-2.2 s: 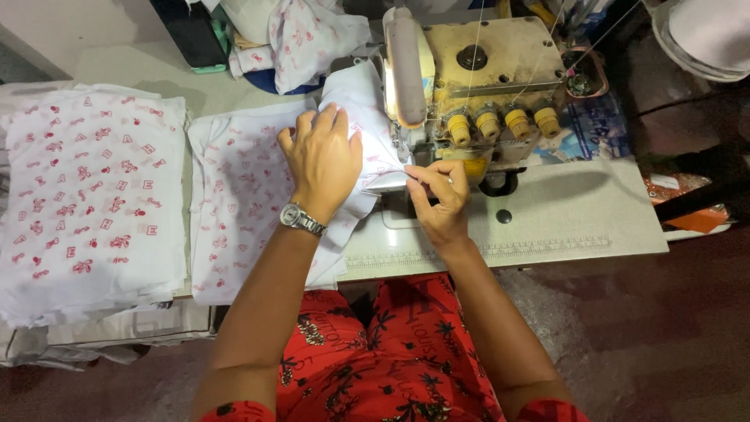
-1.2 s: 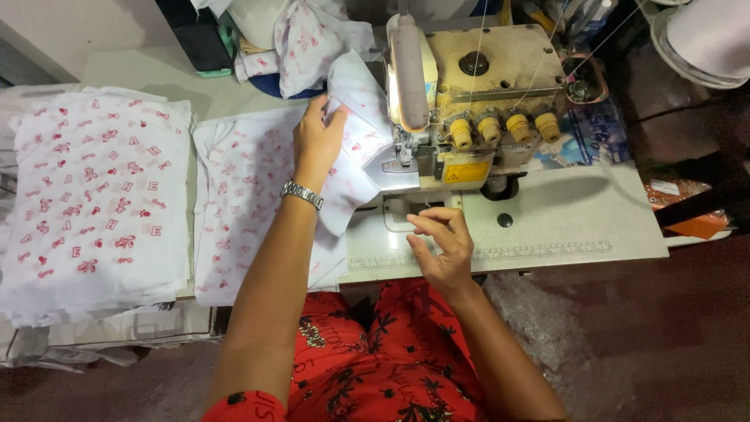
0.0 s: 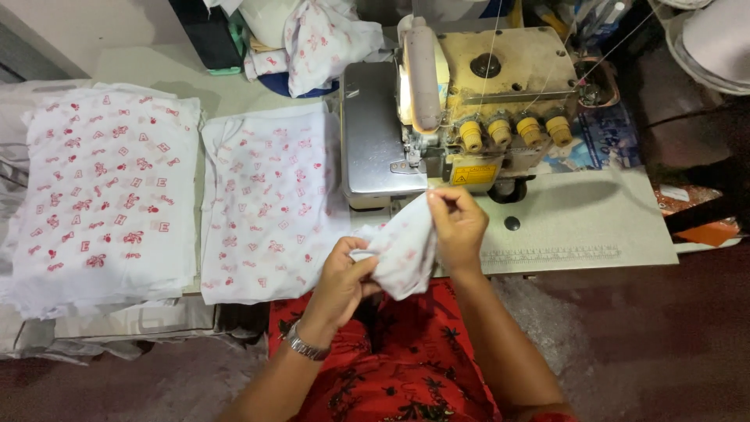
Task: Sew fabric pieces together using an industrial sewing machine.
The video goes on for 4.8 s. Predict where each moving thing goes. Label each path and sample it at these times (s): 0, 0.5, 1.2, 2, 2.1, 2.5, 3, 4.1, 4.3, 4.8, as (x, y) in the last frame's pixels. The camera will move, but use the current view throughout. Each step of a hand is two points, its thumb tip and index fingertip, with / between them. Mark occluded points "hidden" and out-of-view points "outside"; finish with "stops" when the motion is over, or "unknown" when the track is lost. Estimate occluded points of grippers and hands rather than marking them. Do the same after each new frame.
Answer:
white fabric piece with pink print: (402, 246) (411, 234) (392, 259) (255, 280) (254, 236) (294, 188) (288, 189) (274, 177) stops
white fabric piece with red print: (111, 193) (111, 193) (111, 193) (111, 193) (111, 193) (111, 193) (111, 193) (111, 193) (111, 193) (32, 178)
left hand: (377, 255)/(367, 244) (376, 243)/(370, 242) (408, 299)/(391, 251) (89, 205)/(113, 218) (118, 137)/(119, 135) (273, 142)/(267, 136) (279, 159)/(281, 158) (151, 248)/(150, 247) (147, 246)/(145, 243) (153, 235)/(143, 218)
right hand: (427, 199)/(427, 195) (438, 178)/(435, 166) (399, 270)/(394, 261) (348, 186)/(350, 191) (311, 133)/(306, 134) (147, 334)/(132, 337) outside (191, 228)/(175, 216) (171, 236)/(150, 220) (153, 228)/(148, 228)

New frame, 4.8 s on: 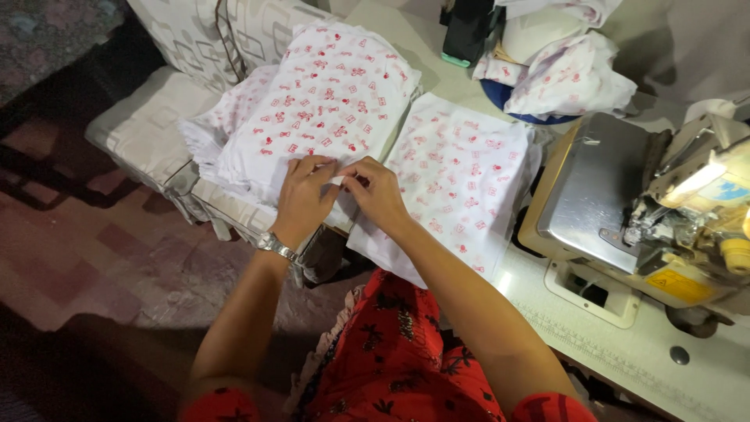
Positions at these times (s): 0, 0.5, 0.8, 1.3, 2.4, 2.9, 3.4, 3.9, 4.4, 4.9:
white fabric piece with red print: (325, 105) (327, 101) (329, 101) (333, 89) (75, 17) outside (321, 112) stops
left hand: (336, 183)/(339, 165) (332, 176)/(338, 170) (338, 176)/(342, 157) (318, 159)/(329, 153) outside (182, 32)/(182, 40) (248, 134)/(218, 113) (341, 154)/(346, 153) (331, 207)/(338, 200) (329, 181)/(331, 177)
right hand: (342, 177)/(339, 175) (340, 172)/(338, 171) (341, 171)/(340, 171) (352, 180)/(346, 164) (353, 212)/(334, 177) (355, 213)/(336, 178) (352, 203)/(340, 172) (362, 192)/(354, 164) (367, 187)/(357, 168) (359, 179)/(355, 164)

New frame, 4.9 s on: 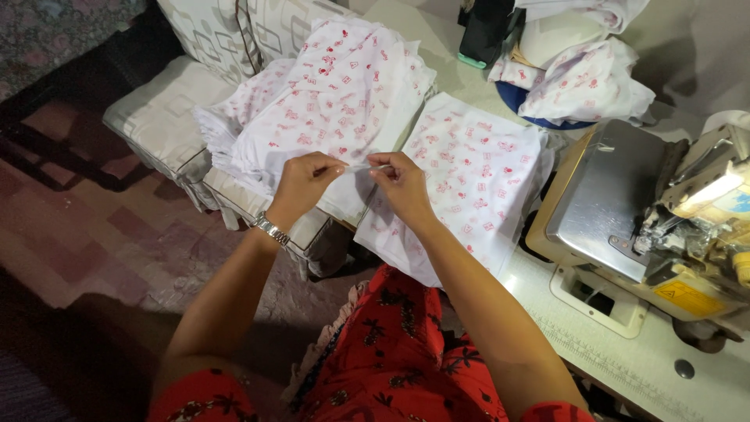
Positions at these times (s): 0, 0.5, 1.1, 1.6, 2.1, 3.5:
white fabric piece with red print: (334, 105) (335, 104) (340, 98) (341, 95) (343, 100) (458, 146)
left hand: (342, 172)/(344, 167) (338, 159)/(339, 156) (337, 151)/(335, 139) (338, 130)/(336, 124) (291, 63)/(294, 60) outside
right hand: (371, 171)/(368, 155) (350, 167)/(353, 167) (350, 148)/(350, 138) (355, 165)/(353, 150) (354, 207)/(341, 171) (492, 176)/(486, 141)

